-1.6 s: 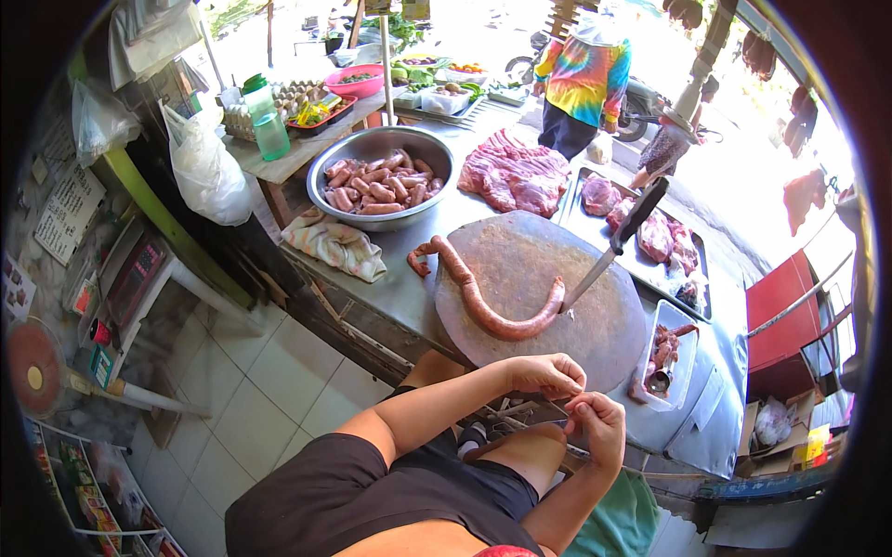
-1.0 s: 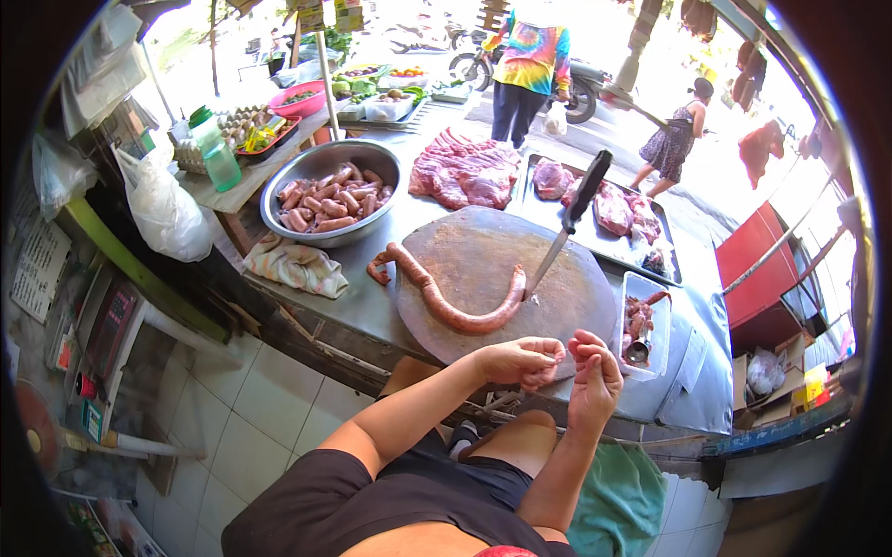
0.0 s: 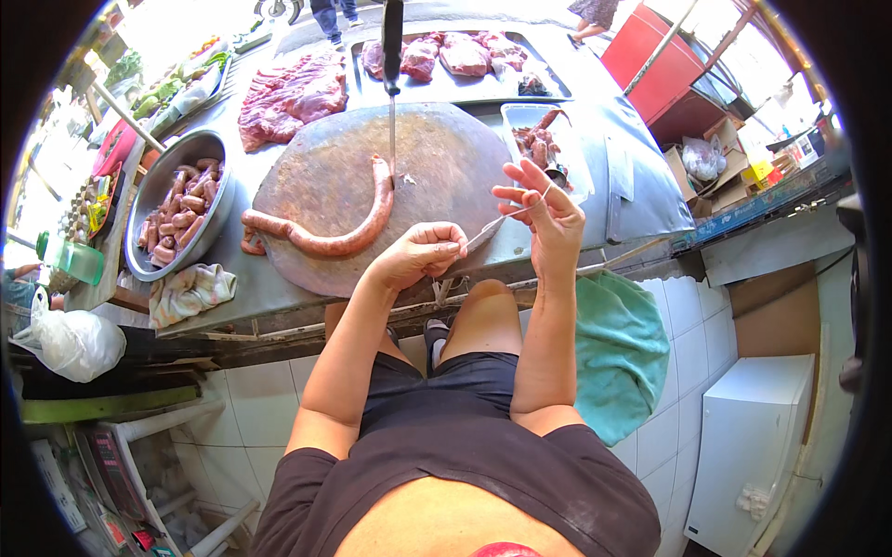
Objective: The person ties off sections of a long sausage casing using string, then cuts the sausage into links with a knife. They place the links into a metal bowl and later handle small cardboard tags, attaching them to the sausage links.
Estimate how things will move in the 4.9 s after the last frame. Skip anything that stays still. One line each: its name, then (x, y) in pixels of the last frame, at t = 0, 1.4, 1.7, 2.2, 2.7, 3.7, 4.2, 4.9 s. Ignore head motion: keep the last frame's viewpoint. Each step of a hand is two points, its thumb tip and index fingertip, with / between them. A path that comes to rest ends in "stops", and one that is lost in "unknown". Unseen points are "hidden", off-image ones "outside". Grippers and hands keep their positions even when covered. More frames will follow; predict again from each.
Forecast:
thin white string: (486, 230) (476, 231) (481, 219) (466, 239) (463, 250) (487, 220) (494, 219) (493, 232)
left hand: (458, 243)/(461, 250) (461, 235)/(468, 253) (457, 233)/(468, 245) (460, 228)/(472, 239) (461, 234)/(478, 224) (469, 239)/(478, 241) (466, 248)/(474, 253) (472, 255)/(479, 249)
right hand: (530, 187)/(523, 162) (495, 201)/(481, 191) (530, 186)/(497, 182) (481, 203)/(448, 207) (464, 223)/(441, 223) (519, 184)/(493, 187) (504, 195)/(516, 172) (542, 200)/(520, 180)

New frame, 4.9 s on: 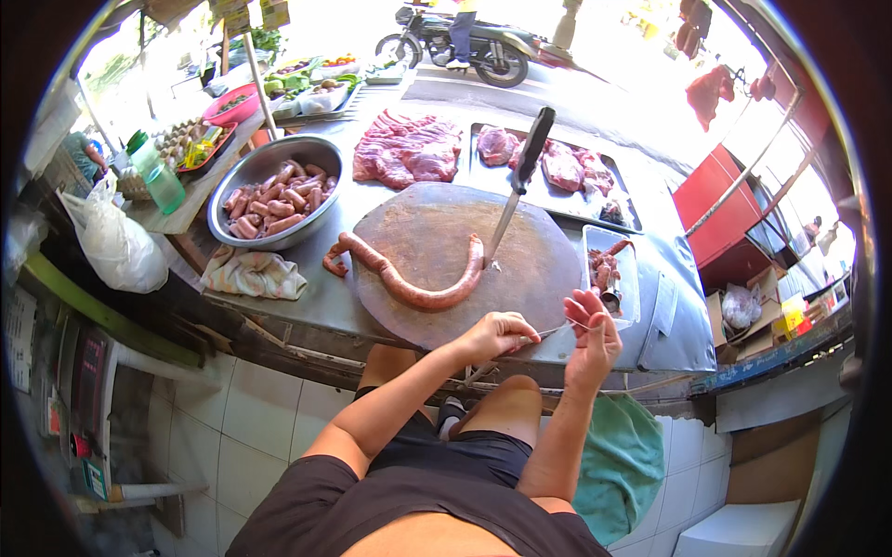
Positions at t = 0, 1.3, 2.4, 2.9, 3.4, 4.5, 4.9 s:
long raw sausage: (408, 294) (398, 320) (413, 334) (413, 334) (401, 322) (405, 310) (406, 305)
thin white string: (553, 330) (521, 329) (521, 318) (520, 320) (513, 345) (550, 292) (534, 308)
left hand: (528, 345)/(536, 342) (480, 353)/(473, 327) (529, 332)/(526, 275) (512, 317)/(523, 322) (508, 344)/(509, 363) (482, 271)/(499, 284) (500, 292)/(500, 313)
right hand: (603, 314)/(588, 294) (514, 317)/(512, 293) (529, 305)/(530, 311) (524, 314)/(528, 314) (513, 346)/(520, 333) (628, 309)/(616, 311) (617, 279)/(609, 283)

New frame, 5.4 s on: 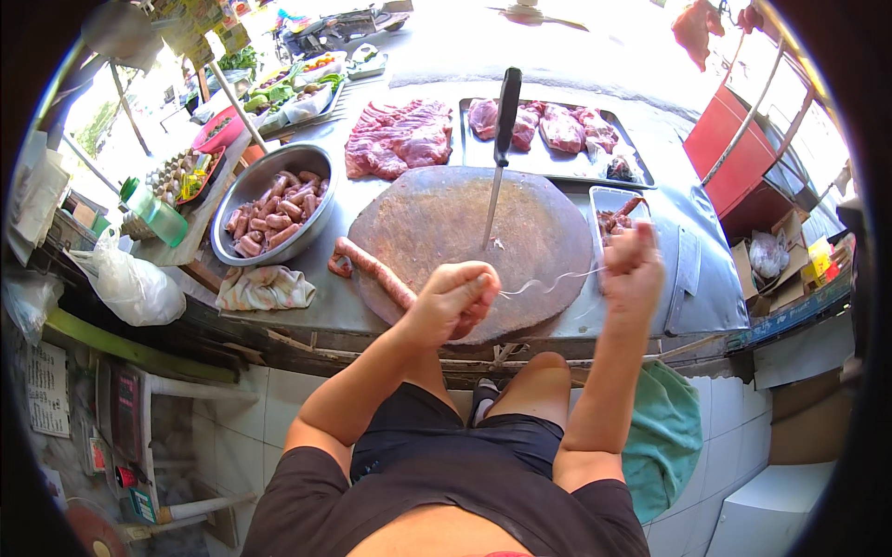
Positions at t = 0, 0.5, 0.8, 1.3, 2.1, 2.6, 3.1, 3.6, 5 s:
long raw sausage: (410, 301) (434, 318) (429, 296) (406, 296) stops
thin white string: (553, 281) (542, 257) (528, 219) (529, 271) (475, 321) (504, 330) (498, 312) (479, 338) (470, 299)
left hand: (489, 271)/(487, 296) (461, 228)/(463, 249) (479, 199)/(479, 202) (494, 268)/(489, 243) (472, 303)/(496, 306) (472, 306)/(494, 317) (482, 307)/(492, 340) (506, 335)/(513, 328) (476, 320)/(493, 322)
right hand: (636, 218)/(626, 233) (649, 229)/(641, 232) (578, 228)/(579, 225) (543, 271)/(545, 271) (481, 323)/(474, 305) (511, 330)/(513, 331) (506, 314)/(506, 316) (487, 331)/(500, 336) (474, 339)/(483, 307)

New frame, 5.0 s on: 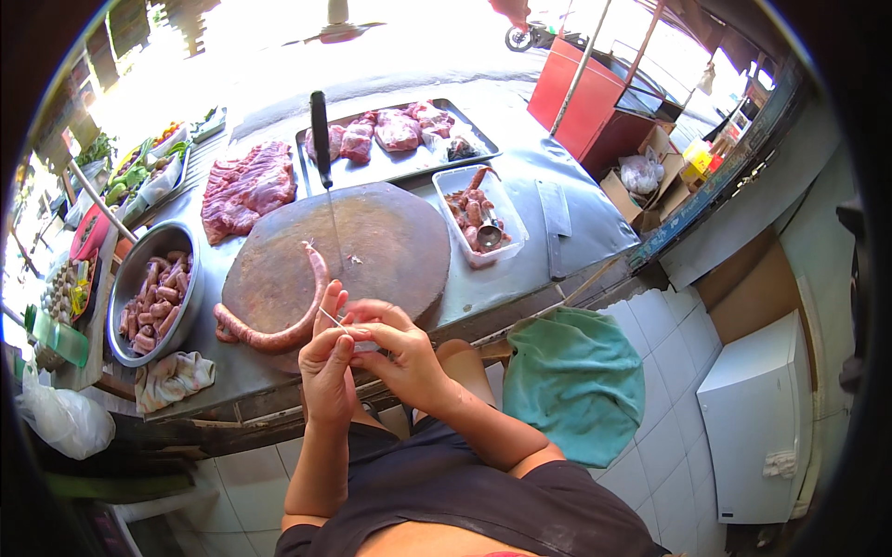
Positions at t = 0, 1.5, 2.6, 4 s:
thin white string: (336, 322) (378, 338) (416, 332) (393, 346)
left hand: (347, 339)/(364, 334) (317, 312)/(336, 310) (409, 329)/(416, 360) (378, 346)/(378, 347)
right hand: (355, 357)/(351, 324) (389, 334)/(390, 331) (408, 315)/(413, 321) (400, 329)/(405, 331)

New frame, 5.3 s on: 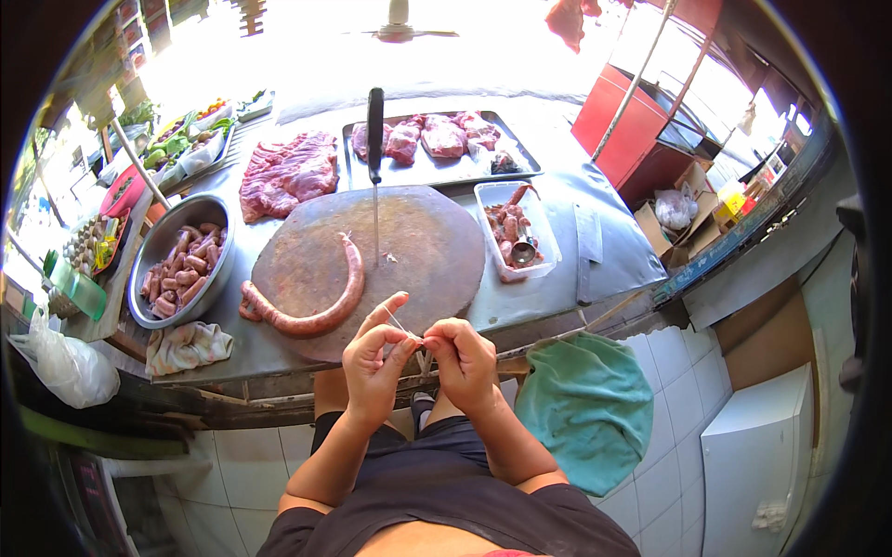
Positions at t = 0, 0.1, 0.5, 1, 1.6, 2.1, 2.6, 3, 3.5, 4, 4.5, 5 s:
long raw sausage: (319, 323) (319, 323) (319, 323) (319, 323) (319, 323) (285, 262) (374, 322) (377, 338) (366, 350) (365, 345) stops
thin white string: (406, 330) (405, 327) (404, 324) (402, 332) (422, 361) (459, 324) (483, 282) (430, 314) (405, 344) (437, 327) (441, 327) (425, 340)
left hand: (413, 341)/(415, 341) (412, 340)/(414, 341) (411, 335)/(407, 334) (400, 330)/(398, 317) (391, 314)/(398, 308) (314, 236)/(311, 232) (397, 328)/(396, 321) (413, 344)/(419, 334) (400, 334)/(404, 345) (414, 314)/(421, 339) (415, 320)/(414, 348) (410, 321)/(393, 356)
right hand: (421, 341)/(427, 328) (419, 345)/(424, 333) (423, 333)/(429, 334) (419, 341)/(420, 347) (443, 350)/(448, 348) (448, 331)/(447, 300) (471, 295)/(453, 236) (427, 307)/(422, 274) (407, 351)/(392, 318) (429, 338)/(415, 298) (429, 337)/(418, 302) (421, 350)/(417, 311)

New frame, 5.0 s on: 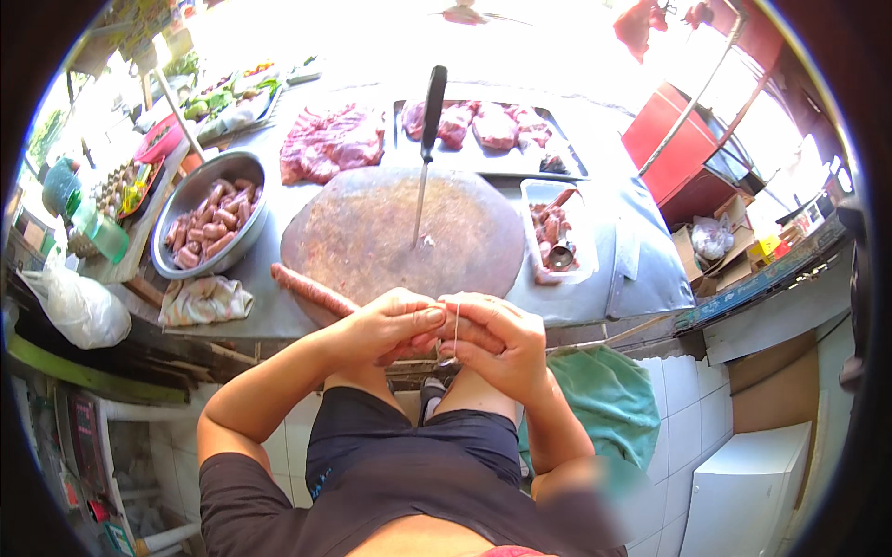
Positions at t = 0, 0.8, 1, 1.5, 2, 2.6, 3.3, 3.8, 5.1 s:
long raw sausage: (390, 323) (404, 327) (399, 299) (339, 297) (346, 313) (340, 299) (223, 168) (308, 260) (365, 272)
thin white string: (456, 331) (493, 293) (426, 293) (512, 311) (537, 307) (505, 300) (464, 348) (441, 312) (432, 275)
left hand: (444, 310)/(420, 342) (433, 331)/(429, 330) (423, 288)/(420, 293) (433, 290)/(423, 288) (446, 335)/(441, 329) (419, 300)/(417, 302) outside/(258, 19) (377, 264)/(389, 254) (413, 200)/(419, 215)
right hand: (450, 341)/(454, 301) (467, 294)/(465, 269) (424, 306)/(431, 262) (587, 388)/(571, 383) (640, 246)/(636, 251) (621, 262)/(615, 258) (561, 278)/(545, 290) (550, 292)/(552, 269) (432, 222)/(429, 206)

